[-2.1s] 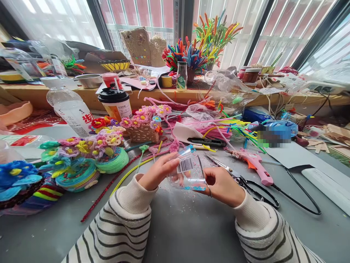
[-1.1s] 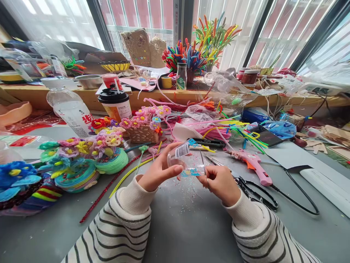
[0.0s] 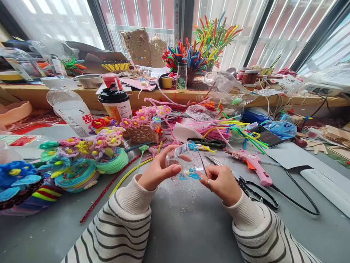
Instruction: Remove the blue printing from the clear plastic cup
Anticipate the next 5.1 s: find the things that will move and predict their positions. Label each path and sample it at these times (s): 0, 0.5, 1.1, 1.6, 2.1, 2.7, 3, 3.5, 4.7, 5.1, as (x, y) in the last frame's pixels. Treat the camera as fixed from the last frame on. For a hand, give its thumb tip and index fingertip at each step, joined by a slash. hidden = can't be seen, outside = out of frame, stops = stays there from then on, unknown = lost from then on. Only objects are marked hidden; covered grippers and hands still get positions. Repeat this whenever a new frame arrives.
clear plastic cup with blue printing: (186, 161) (186, 162) (186, 166) (187, 166) (187, 167) (186, 168) (186, 170) (185, 170) (186, 160) (185, 158)
left hand: (180, 167)/(183, 150) (180, 167)/(184, 151) (181, 166)/(184, 153) (181, 166)/(184, 152) (181, 165)/(184, 154) (180, 162)/(186, 157) (179, 160)/(188, 159) (179, 162)/(189, 160) (187, 173)/(182, 143) (188, 173)/(180, 141)

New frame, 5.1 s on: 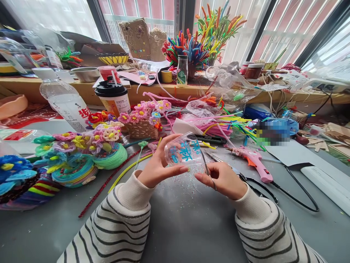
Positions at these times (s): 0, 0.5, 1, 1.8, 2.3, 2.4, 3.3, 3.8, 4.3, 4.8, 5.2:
clear plastic cup with blue printing: (184, 154) (186, 157) (185, 156) (186, 158) (183, 159) stops
left hand: (187, 169)/(180, 137) (188, 174)/(184, 140) (187, 171)/(181, 141) (187, 175)/(184, 144) (183, 171)/(181, 146) (182, 169)/(180, 148) (184, 172)/(180, 155) (183, 170)/(179, 157) (184, 169)/(179, 160) stops
right hand: (195, 176)/(214, 183) (195, 173)/(212, 181) (197, 169)/(212, 182) (197, 172)/(214, 181) (196, 170)/(215, 181) (196, 170)/(215, 182) (193, 176)/(211, 185) (190, 176)/(209, 186) stops

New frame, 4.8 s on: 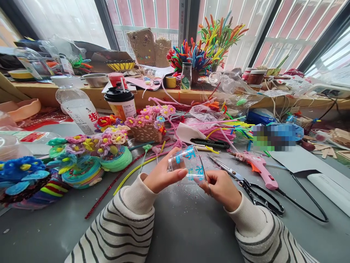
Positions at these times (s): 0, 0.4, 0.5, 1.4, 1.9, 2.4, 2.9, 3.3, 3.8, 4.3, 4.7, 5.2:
left hand: (189, 171)/(184, 163) (189, 169)/(183, 165) (189, 169)/(184, 164) (186, 165)/(186, 163) (186, 166)/(186, 162) (186, 166)/(189, 160) (184, 161)/(184, 167) (184, 161)/(186, 150) (181, 156)/(182, 157) (180, 155)/(181, 159) (180, 156)/(183, 161) (181, 157)/(183, 161)
right hand: (194, 179)/(211, 190) (195, 180)/(212, 189) (196, 180)/(212, 189) (192, 181)/(213, 190) (192, 182)/(211, 190) (193, 181)/(211, 191) (192, 187)/(202, 197) (193, 179)/(204, 192) (191, 184)/(205, 194) (191, 184)/(211, 194) (191, 188)/(211, 193) (192, 188)/(209, 194)

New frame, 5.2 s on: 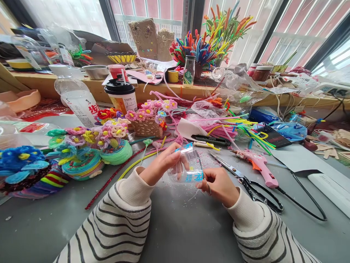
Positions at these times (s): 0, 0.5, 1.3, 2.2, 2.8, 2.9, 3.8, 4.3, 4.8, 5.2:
clear plastic cup with blue printing: (186, 164) (186, 166) (186, 166) (187, 153) (188, 152) (188, 152) (189, 153) (188, 152) (189, 155) (188, 156)
small metal scissors: (204, 175) (204, 175) (204, 175) (207, 168) (207, 169) (207, 169) (207, 172) stops
left hand: (182, 152)/(184, 156) (181, 153)/(185, 157) (181, 152)/(187, 157) (175, 161)/(182, 137) (185, 165)/(186, 137) (185, 166)/(185, 137) (183, 162)/(185, 143) (181, 161)/(183, 142) (184, 165)/(184, 148) (184, 165)/(181, 148)
right hand: (191, 183)/(209, 190) (193, 185)/(210, 191) (191, 179)/(210, 190) (195, 175)/(212, 187) (199, 180)/(211, 186) (199, 180)/(211, 187) (200, 181)/(210, 185) (200, 182)/(207, 186) (199, 181)/(209, 186) (197, 179)/(209, 190)

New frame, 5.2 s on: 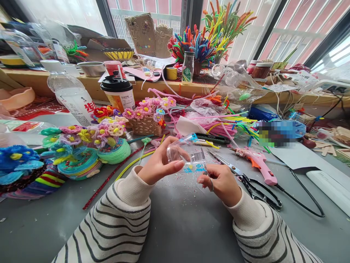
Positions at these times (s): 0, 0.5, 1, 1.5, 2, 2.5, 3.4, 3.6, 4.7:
clear plastic cup with blue printing: (187, 154) (186, 155) (186, 157) (186, 158) (186, 161) (187, 162) stops
left hand: (183, 164)/(179, 147) (182, 166)/(178, 152) (182, 167)/(178, 154) (180, 164)/(178, 153) (181, 164)/(183, 154) (182, 163)/(184, 156) (184, 160)/(184, 157) (181, 156)/(184, 157) (181, 159)/(187, 161)
right hand: (196, 178)/(208, 188) (195, 182)/(215, 187) (194, 182)/(215, 187) (195, 188)/(216, 186) (194, 189)/(215, 186) (196, 192)/(215, 184) (193, 190)/(213, 187) (193, 188)/(215, 187) (191, 186)/(212, 189)

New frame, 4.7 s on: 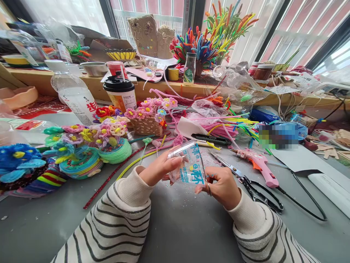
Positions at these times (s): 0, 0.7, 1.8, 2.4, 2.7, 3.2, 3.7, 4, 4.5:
clear plastic cup with blue printing: (187, 164) (187, 165) (169, 128) (168, 131) (167, 129) (168, 128) (185, 143) (189, 147) (190, 151)
small metal scissors: (206, 175) (205, 175) (202, 167) (203, 166) (202, 168) (202, 169) (207, 166) stops
left hand: (183, 159)/(188, 161) (182, 161)/(188, 164) (151, 127)/(175, 128) (150, 127)/(174, 127) (153, 129)/(163, 128) (164, 135)/(160, 126) (189, 163)/(181, 135) (192, 166)/(183, 138) (193, 167)/(185, 138)
right hand: (193, 187)/(213, 191) (196, 190)/(208, 192) (191, 177)/(207, 186) (192, 175)/(203, 185) (191, 177)/(200, 186) (193, 179)/(200, 188) (214, 177)/(200, 187) (207, 178)/(199, 190) (200, 177)/(206, 189)

